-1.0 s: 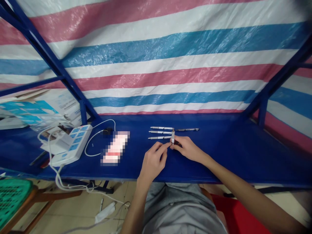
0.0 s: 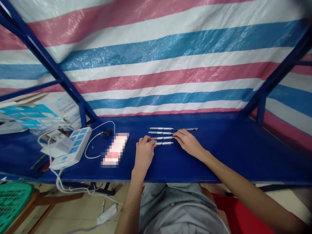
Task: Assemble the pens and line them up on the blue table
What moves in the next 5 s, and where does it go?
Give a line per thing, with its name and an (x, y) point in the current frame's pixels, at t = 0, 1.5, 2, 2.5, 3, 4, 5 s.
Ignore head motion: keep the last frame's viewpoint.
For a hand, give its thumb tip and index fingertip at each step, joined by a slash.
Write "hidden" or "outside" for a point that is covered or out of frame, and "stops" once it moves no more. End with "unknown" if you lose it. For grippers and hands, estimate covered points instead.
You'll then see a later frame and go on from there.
white pen: (164, 143) (163, 141) (162, 140) (163, 140) (156, 139) stops
black pen with gray grip: (189, 129) (189, 129) (189, 129) (189, 129) (186, 129) (166, 146) (166, 146)
left hand: (153, 143)/(157, 142) (154, 141)/(158, 139) (155, 140)/(159, 139) (156, 139)/(159, 137) (179, 130)/(179, 129) (162, 146)/(164, 145) (162, 147)/(164, 146)
right hand: (176, 136)/(172, 137) (176, 136)/(173, 137) (173, 139)/(170, 140) (175, 138)/(172, 137) (191, 129)/(187, 127) (170, 148)/(167, 148) (170, 148)/(169, 149)

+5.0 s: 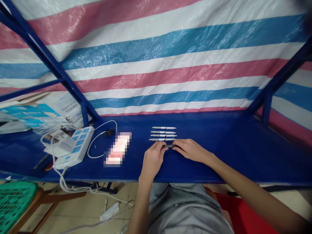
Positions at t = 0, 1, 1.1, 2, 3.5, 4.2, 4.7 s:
left hand: (165, 146)/(167, 145) (165, 147)/(166, 149) (165, 147)/(166, 149) (167, 148)/(168, 145) (166, 148)/(168, 147) (167, 147)/(168, 146) (166, 145)/(165, 152)

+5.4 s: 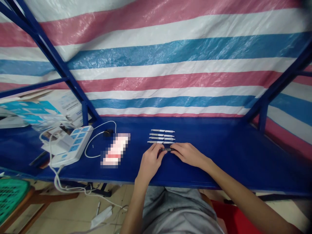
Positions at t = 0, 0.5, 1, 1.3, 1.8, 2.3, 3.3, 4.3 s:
black pen with gray grip: (168, 150) (168, 149) (169, 149) (169, 149) (168, 149) (168, 147) (165, 144) (163, 149)
left hand: (165, 151)/(165, 150) (165, 151)/(165, 149) (165, 150)/(165, 150) (166, 150)/(165, 150) (165, 148)/(164, 153) (163, 148)/(164, 148) (155, 144)/(156, 144) (152, 151)/(155, 148)
right hand: (172, 151)/(171, 151) (172, 151)/(170, 151) (172, 151)/(170, 151) (172, 150)/(171, 151) (172, 150)/(170, 151) (171, 150)/(170, 150) (177, 149)/(164, 143) (177, 148)/(166, 143)

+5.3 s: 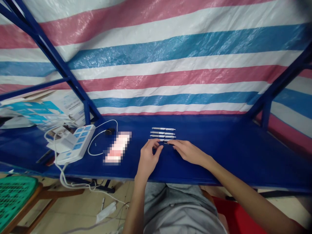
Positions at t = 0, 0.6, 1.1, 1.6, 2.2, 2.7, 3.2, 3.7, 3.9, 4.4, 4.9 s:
black pen with gray grip: (166, 143) (169, 148) (169, 147) (168, 145) stops
left hand: (161, 145)/(161, 141) (166, 149)/(168, 148) (163, 147)/(165, 147) (163, 147)/(164, 149) (164, 149)/(165, 150) (161, 146)/(161, 150) (160, 146)/(160, 149) stops
right hand: (174, 147)/(166, 144) (172, 149)/(169, 153) (173, 148)/(170, 152) (174, 146)/(170, 148) stops

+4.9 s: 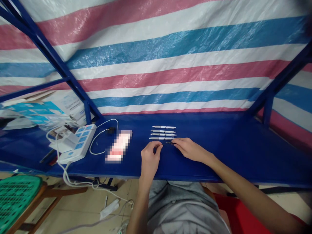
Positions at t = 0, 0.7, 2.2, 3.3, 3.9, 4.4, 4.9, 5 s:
left hand: (160, 145)/(162, 145) (162, 145)/(164, 144) (159, 143)/(160, 144) (155, 146)/(156, 141) (153, 146)/(156, 144) (156, 147)/(159, 144) (162, 149)/(164, 148) (163, 149)/(165, 148)

